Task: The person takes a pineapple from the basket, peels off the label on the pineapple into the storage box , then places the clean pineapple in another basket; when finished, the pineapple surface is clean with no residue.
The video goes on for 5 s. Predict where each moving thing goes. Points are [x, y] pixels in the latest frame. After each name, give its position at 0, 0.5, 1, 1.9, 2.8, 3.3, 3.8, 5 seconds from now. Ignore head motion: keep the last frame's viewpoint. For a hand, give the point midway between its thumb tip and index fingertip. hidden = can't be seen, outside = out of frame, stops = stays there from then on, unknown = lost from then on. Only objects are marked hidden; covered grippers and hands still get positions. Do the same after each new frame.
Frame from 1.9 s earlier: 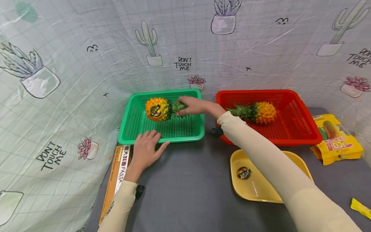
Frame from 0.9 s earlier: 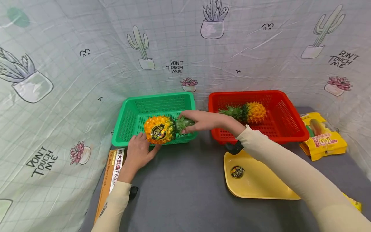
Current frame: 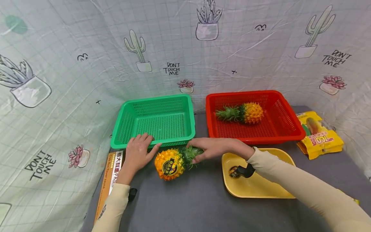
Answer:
small yellow pineapple with green crown: [177, 162] [180, 171] stops
round black and yellow label: [170, 167] [172, 176] [171, 174] stops
left hand: [155, 143] [155, 144] [155, 143] [155, 142] [173, 172] stops
right hand: [187, 156] [190, 166] [189, 169] [188, 167] [189, 167] [188, 168] [189, 169] [175, 167]

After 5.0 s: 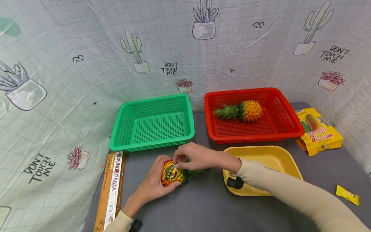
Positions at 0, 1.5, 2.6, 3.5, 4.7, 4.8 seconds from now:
round black and yellow label: [170, 172] [175, 170] [215, 159] [245, 169] [252, 174] [252, 174]
right hand: [175, 167] [177, 166] [218, 154] [246, 163] [251, 167] [251, 167]

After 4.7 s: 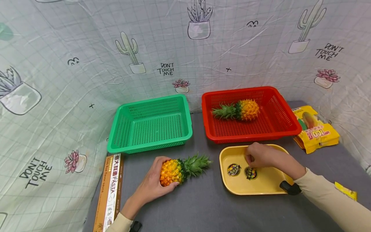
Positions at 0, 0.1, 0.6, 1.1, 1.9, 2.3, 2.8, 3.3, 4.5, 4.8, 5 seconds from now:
left hand: [173, 172] [173, 172] [173, 171] [173, 171] [173, 171] [173, 172] [173, 172] [173, 172] [159, 154] [154, 145] [155, 144]
right hand: [249, 166] [249, 166] [249, 164] [234, 161] [199, 167] [185, 167] [179, 168] [177, 173] stops

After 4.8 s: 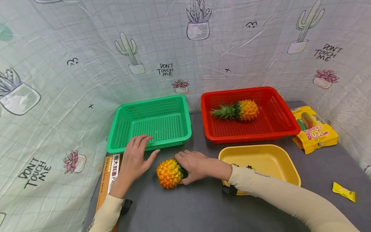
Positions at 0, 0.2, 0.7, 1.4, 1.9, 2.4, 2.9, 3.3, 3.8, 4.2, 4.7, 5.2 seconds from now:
small yellow pineapple with green crown: [174, 173] [174, 173] [175, 173] [175, 175] [176, 169] [181, 156] [197, 133] [209, 122] [226, 116] [230, 121] [230, 125] [229, 126]
right hand: [177, 172] [177, 172] [175, 173] [176, 175] [177, 168] [182, 155] [197, 133] [210, 123] [227, 118] [231, 121] [231, 125] [230, 127]

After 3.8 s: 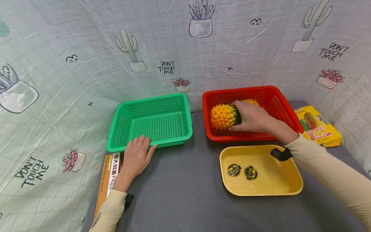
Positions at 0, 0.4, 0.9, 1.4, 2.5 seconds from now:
small yellow pineapple with green crown: [228, 116] [231, 121] [231, 125] stops
right hand: [229, 118] [233, 121] [232, 125] [232, 127] [246, 125]

